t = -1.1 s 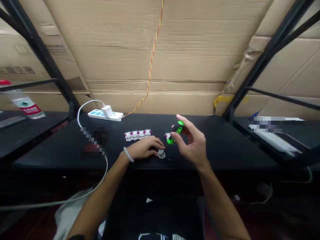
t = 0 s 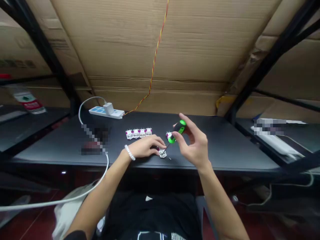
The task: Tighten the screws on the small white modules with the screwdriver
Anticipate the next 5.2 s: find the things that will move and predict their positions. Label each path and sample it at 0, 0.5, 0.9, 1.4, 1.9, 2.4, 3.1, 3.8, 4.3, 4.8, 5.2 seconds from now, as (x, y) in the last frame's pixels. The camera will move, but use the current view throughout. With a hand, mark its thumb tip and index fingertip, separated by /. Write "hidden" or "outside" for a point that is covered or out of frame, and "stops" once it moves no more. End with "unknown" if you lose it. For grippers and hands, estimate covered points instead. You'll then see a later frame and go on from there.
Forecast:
right hand: (173, 134)/(178, 115) (170, 136)/(172, 121) (173, 135)/(170, 120) (175, 134)/(175, 116) (174, 133)/(176, 117) (178, 131)/(175, 114) (175, 134)/(176, 115) (171, 135)/(175, 118) (173, 135)/(176, 119) (176, 134)/(179, 115) (176, 134)/(177, 118)

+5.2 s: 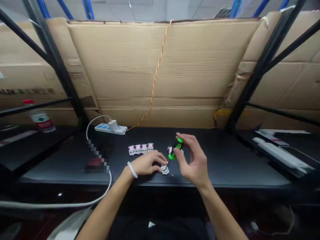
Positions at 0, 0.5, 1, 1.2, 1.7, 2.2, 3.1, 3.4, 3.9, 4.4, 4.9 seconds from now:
green and black screwdriver: (174, 150) (175, 150) (176, 150) (176, 147) (176, 149) (176, 148) (185, 144) (188, 142) (193, 141) (200, 139) (201, 139)
left hand: (164, 172)/(168, 168) (164, 172)/(168, 168) (164, 171)/(168, 168) (164, 172)/(168, 168) (164, 172)/(169, 167) (165, 172)/(169, 168) (165, 175)/(169, 166) (166, 175)/(171, 167) (167, 176)/(173, 170) (169, 175)/(177, 173) (167, 173)/(174, 179)
right hand: (176, 149)/(176, 134) (176, 150)/(176, 132) (174, 149)/(177, 132) (178, 148)/(179, 129) (179, 149)/(179, 129) (176, 151)/(178, 129) (182, 144)/(188, 126) (183, 140)/(190, 128) (187, 138)/(195, 127) (194, 136)/(204, 125) (195, 135)/(204, 125)

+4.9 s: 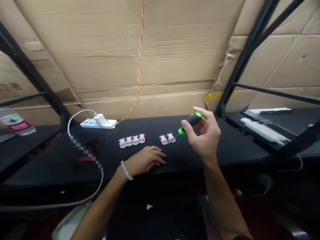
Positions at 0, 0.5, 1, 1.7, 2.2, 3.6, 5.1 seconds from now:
green and black screwdriver: (189, 125) (189, 125) (193, 123) (194, 123) (193, 123) (194, 123) (171, 133)
small white and magenta module: (142, 138) (142, 138) (142, 138) (142, 138) (142, 138) (141, 137) (150, 155)
left hand: (159, 162)/(166, 166) (159, 158)/(163, 162) (157, 152)/(160, 155) (159, 145)/(161, 144) (157, 145)/(164, 137) (144, 141)/(147, 131) (120, 143)/(113, 135)
right hand: (182, 122)/(192, 110) (184, 122)/(192, 110) (187, 121)/(195, 109) (188, 120)/(197, 108) (187, 120)/(196, 109) (188, 120)/(197, 109) (166, 135)/(171, 118)

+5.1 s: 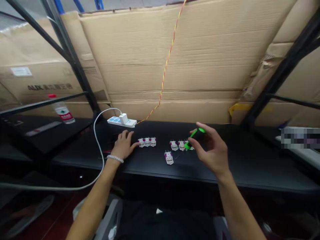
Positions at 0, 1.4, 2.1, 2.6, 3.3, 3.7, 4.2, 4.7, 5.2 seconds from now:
green and black screwdriver: (193, 139) (188, 139) (182, 141) (186, 140) (189, 143) (189, 141) (191, 142) (190, 143) (189, 141)
small white and magenta module: (169, 158) (170, 158) (170, 159) (176, 162) stops
left hand: (138, 142)/(133, 133) (170, 166)/(178, 154) (171, 167)/(176, 155) (178, 173)/(181, 159) stops
right hand: (188, 140)/(194, 124) (185, 140)/(190, 124) (182, 143)/(184, 125) (189, 140)/(186, 124) (189, 139)/(189, 129) (192, 139)/(188, 126) stops

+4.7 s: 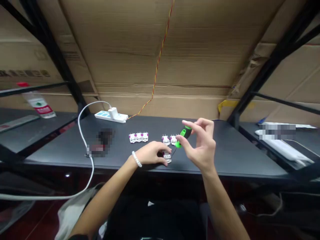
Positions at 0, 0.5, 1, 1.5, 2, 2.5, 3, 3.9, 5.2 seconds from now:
green and black screwdriver: (182, 137) (181, 135) (182, 136) (183, 137) (182, 136) (182, 135) (185, 135) (185, 135) (190, 133)
right hand: (180, 135)/(182, 121) (185, 134)/(182, 119) (183, 135)/(182, 118) (179, 135)/(182, 119) (178, 134)/(182, 119) (184, 133)/(184, 116) (188, 132)/(187, 115) (186, 133)/(186, 117) (189, 131)/(194, 112)

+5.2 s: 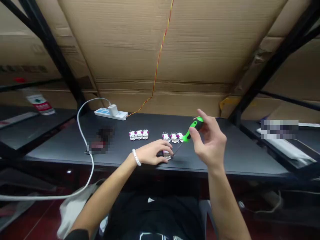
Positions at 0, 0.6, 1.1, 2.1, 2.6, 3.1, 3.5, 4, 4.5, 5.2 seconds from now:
green and black screwdriver: (191, 131) (197, 129) (197, 129) (196, 130) (194, 128) (178, 133) (178, 133) (173, 134) stops
small white and magenta module: (167, 155) (167, 156) (165, 156) (162, 154) (160, 151) (161, 153) stops
left hand: (170, 162)/(173, 158) (168, 156)/(169, 159) (163, 151)/(163, 154) (168, 150)/(166, 152) (162, 156)/(164, 148) (159, 154)/(165, 151) stops
right hand: (190, 128)/(196, 110) (196, 127)/(203, 109) (195, 127)/(202, 109) (195, 127)/(199, 110) (191, 127)/(198, 110) (176, 133)/(180, 116) (175, 133)/(179, 117) (174, 136)/(175, 116) (170, 138)/(170, 121) (174, 135)/(174, 118)

